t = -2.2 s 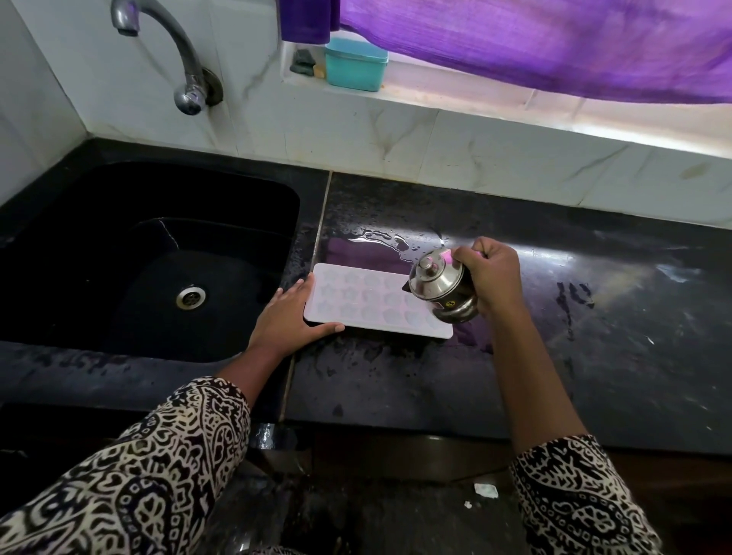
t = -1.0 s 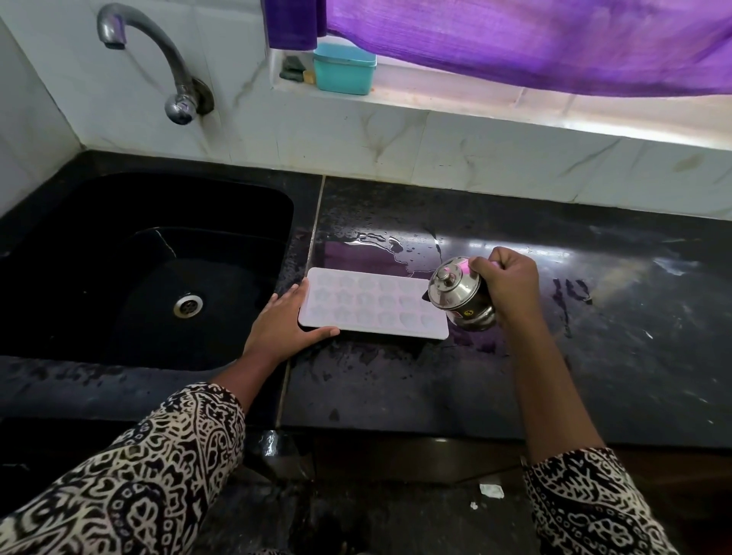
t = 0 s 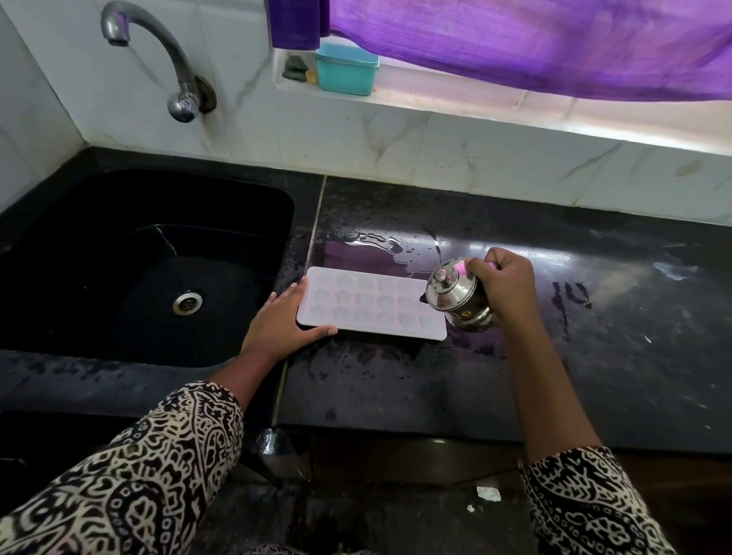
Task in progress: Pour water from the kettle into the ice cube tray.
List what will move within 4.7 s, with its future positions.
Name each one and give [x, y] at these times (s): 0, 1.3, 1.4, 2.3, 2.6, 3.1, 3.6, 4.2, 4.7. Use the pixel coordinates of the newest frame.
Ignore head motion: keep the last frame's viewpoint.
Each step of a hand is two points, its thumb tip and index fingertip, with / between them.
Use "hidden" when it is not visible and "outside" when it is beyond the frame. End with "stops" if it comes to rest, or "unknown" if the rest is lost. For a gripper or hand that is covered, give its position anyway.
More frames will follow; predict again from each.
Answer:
small steel kettle: [460, 294] [460, 291] [460, 292] [483, 300] [481, 312] [478, 315] [471, 314] stops
right hand: [467, 266]/[489, 273] [469, 260]/[488, 269] [470, 259]/[489, 268] [503, 272]/[521, 284] [499, 286]/[518, 296] [492, 288]/[511, 300] [485, 289]/[500, 300] [481, 290]/[499, 300] [478, 291]/[497, 300]

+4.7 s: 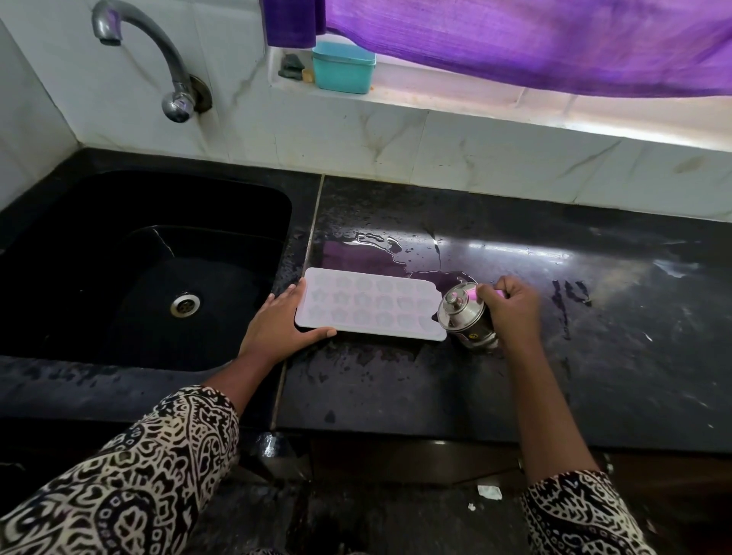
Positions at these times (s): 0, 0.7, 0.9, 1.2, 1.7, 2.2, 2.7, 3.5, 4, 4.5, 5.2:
small steel kettle: [468, 316] [464, 316] [464, 317] [465, 316] [464, 316] [465, 316] [491, 269] [366, 228] stops
left hand: [337, 330]/[303, 275] [335, 331]/[302, 274] [335, 332]/[302, 275] [335, 331]/[301, 275] [335, 330]/[302, 276] [335, 331]/[301, 276] [336, 331]/[302, 276] [336, 325]/[302, 273] [337, 324]/[304, 273] [339, 323]/[304, 276] [296, 300]/[303, 290]
right hand: [478, 291]/[498, 301] [475, 292]/[490, 301] [474, 291]/[492, 301] [473, 291]/[491, 300] [475, 292]/[494, 302] [476, 292]/[495, 302] [520, 244]/[535, 250] [381, 210]/[389, 213] [385, 219]/[388, 229] [396, 240]/[407, 241] [447, 313]/[442, 309]

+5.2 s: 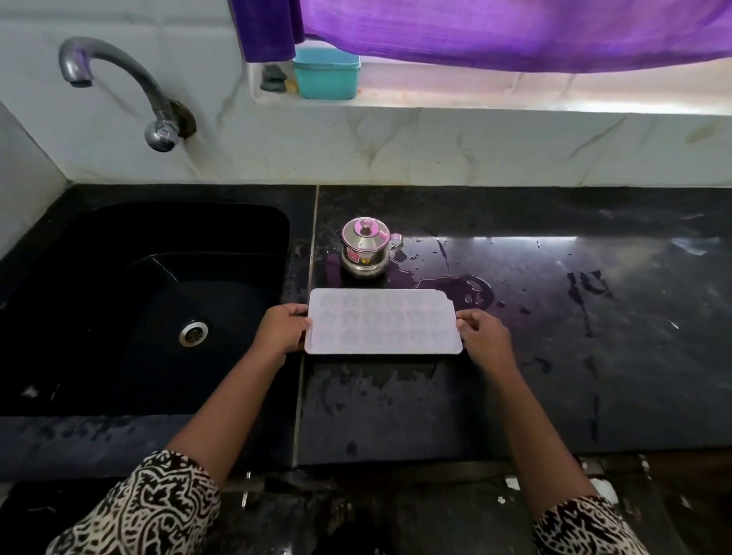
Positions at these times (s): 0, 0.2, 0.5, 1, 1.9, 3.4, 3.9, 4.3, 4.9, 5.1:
white ice cube tray: [382, 322] [383, 323] [383, 323] [382, 322] [381, 303] [242, 279] [186, 266] [179, 268] [181, 277] [177, 277]
left hand: [304, 325]/[309, 313] [305, 324]/[312, 313] [306, 322]/[311, 307] [312, 323]/[311, 304] [308, 294]/[310, 288] [121, 289]/[142, 296] [59, 274]/[48, 295] [57, 296]/[68, 291] [76, 316]/[97, 304] [67, 315]/[93, 304]
right hand: [461, 323]/[456, 318] [458, 323]/[453, 318] [458, 323]/[455, 308] [450, 325]/[451, 305] [454, 307]/[454, 288] [313, 245]/[302, 238] [255, 226]/[246, 219] [248, 229]/[235, 221] [247, 233]/[233, 230] [244, 232]/[228, 229]

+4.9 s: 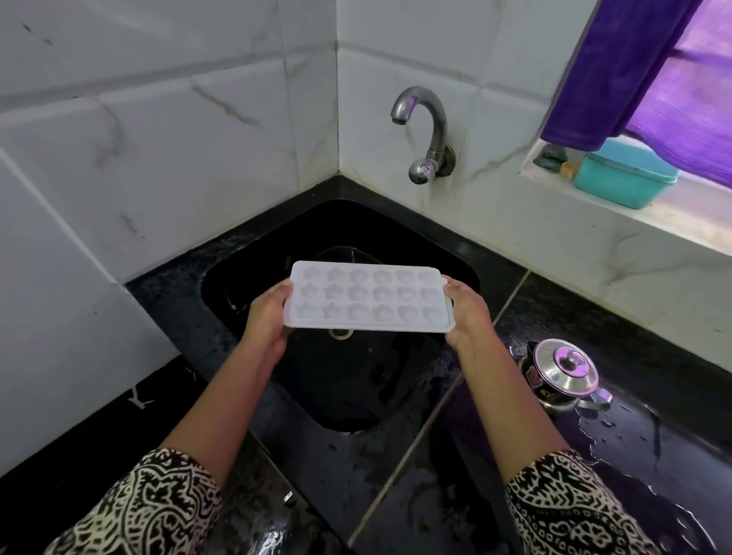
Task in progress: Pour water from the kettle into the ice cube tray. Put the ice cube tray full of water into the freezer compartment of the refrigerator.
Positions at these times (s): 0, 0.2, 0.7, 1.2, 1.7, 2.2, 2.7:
white ice cube tray: [368, 296] [366, 296] [346, 309] [225, 384] outside hidden hidden
left hand: [289, 284]/[305, 283] [285, 281]/[304, 283] [266, 309]/[280, 300] [90, 422]/[118, 407] outside unknown
right hand: [442, 291]/[432, 282] [439, 289]/[429, 279] [417, 290]/[405, 284] [306, 331]/[298, 328] outside outside unknown

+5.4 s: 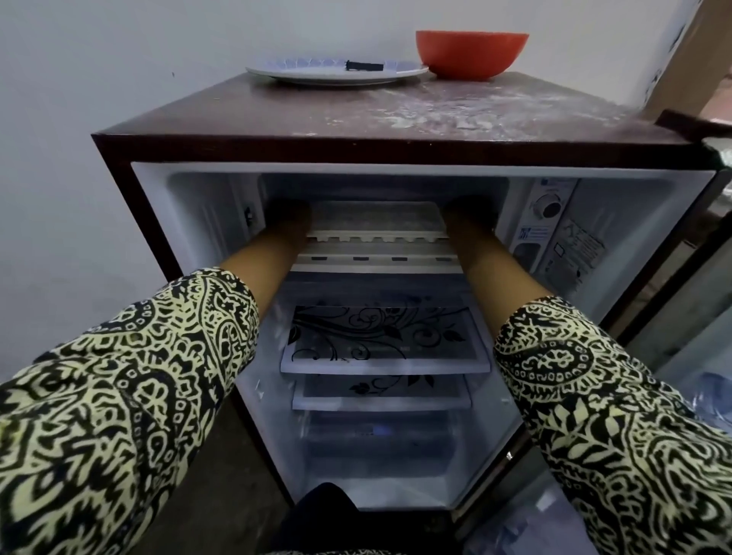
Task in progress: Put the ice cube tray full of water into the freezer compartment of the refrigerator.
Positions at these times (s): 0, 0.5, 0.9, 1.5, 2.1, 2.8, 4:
maroon refrigerator door: [652, 366] [652, 366] [652, 366] [652, 366] outside outside [464, 364]
left hand: [306, 202]/[301, 205] [342, 226]/[312, 207] [346, 218]/[308, 205] [399, 324]/[367, 300] outside unknown
right hand: [452, 203]/[456, 211] [426, 227]/[448, 211] [427, 219]/[447, 205] [460, 289]/[468, 266] outside unknown

